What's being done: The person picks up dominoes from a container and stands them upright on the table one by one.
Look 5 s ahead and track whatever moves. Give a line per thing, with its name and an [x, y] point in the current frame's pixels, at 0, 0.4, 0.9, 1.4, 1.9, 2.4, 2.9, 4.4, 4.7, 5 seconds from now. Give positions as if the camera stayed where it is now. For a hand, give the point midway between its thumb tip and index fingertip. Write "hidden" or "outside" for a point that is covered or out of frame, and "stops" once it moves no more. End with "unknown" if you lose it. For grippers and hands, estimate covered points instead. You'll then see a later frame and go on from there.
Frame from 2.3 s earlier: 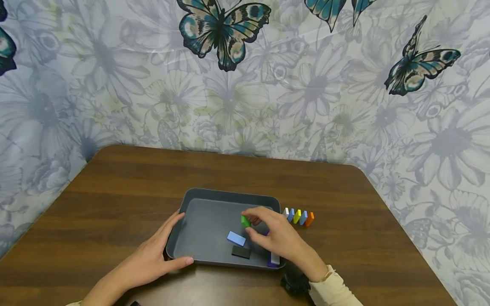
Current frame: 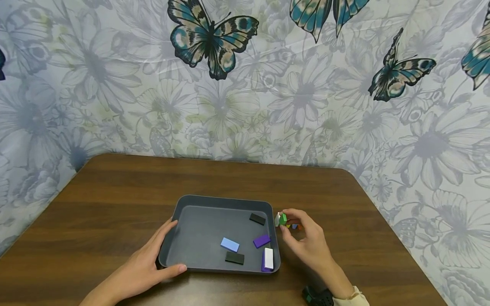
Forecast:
green domino: [283, 219] [291, 217] [310, 209] [318, 211] [315, 215] [312, 219] [311, 219] hidden [309, 222] [309, 222]
right hand: [283, 222] [292, 221] [311, 211] [319, 213] [316, 217] [310, 221] [309, 222] [306, 211] [290, 211] [279, 213]

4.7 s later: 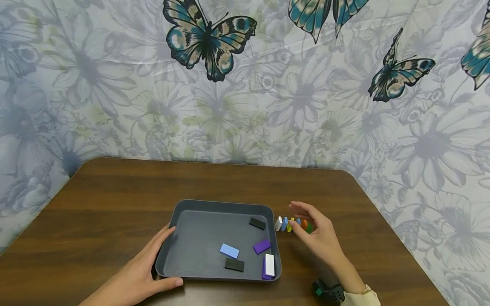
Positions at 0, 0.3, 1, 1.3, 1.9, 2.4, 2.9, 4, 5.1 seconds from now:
light blue domino: [230, 251] [230, 251] [230, 251] [230, 251] [230, 251] [230, 251] [230, 249] [231, 248] [238, 235]
right hand: [291, 215] [280, 218] [255, 231] [247, 236] [234, 238] [227, 245] [227, 250] [227, 251] [235, 238]

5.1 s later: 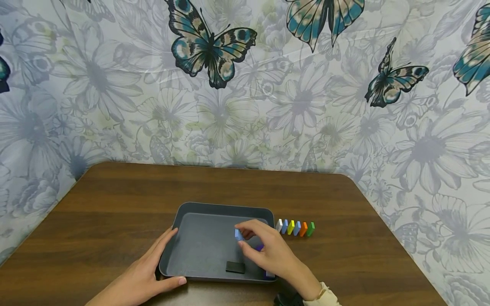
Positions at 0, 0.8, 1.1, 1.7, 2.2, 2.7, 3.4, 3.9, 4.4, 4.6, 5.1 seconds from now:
light blue domino: [239, 235] [249, 236] [255, 236] [265, 235] [269, 237] [276, 235] [283, 236] [282, 237] [282, 235] [281, 237] [282, 239]
right hand: [236, 238] [248, 239] [253, 239] [264, 239] [268, 240] [276, 238] [284, 238] [283, 240] stops

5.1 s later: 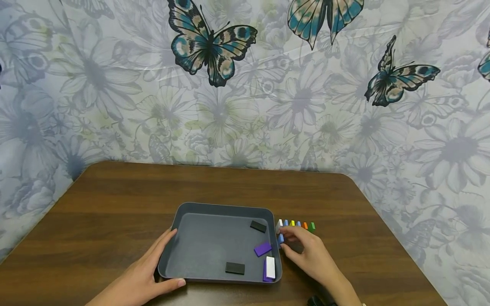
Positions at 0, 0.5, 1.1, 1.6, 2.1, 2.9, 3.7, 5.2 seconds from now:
black domino: [235, 268] [235, 268] [235, 268] [235, 268] [235, 268] [235, 268] [232, 270] [238, 257]
right hand: [280, 240] [283, 235] [273, 236] [258, 246] [240, 258] [232, 268] [232, 272] [236, 262]

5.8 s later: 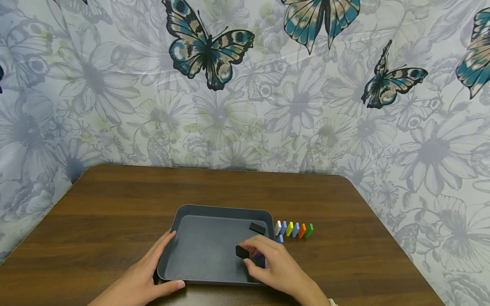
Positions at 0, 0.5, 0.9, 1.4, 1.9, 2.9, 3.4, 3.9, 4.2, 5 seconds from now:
black domino: [242, 252] [247, 252] [250, 253] [256, 250] [266, 244] [284, 235] [290, 231] [292, 233] [291, 235] [287, 240]
right hand: [242, 257] [246, 255] [248, 254] [255, 253] [265, 249] [284, 237] [290, 233] [292, 235] [292, 238] [286, 244]

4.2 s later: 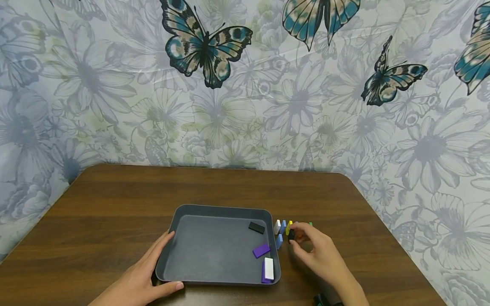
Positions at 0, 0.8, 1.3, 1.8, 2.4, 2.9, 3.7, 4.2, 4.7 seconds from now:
right hand: [291, 238] [286, 244] [285, 243] [286, 243] [290, 241] [287, 239] [274, 233] [263, 227] [252, 225]

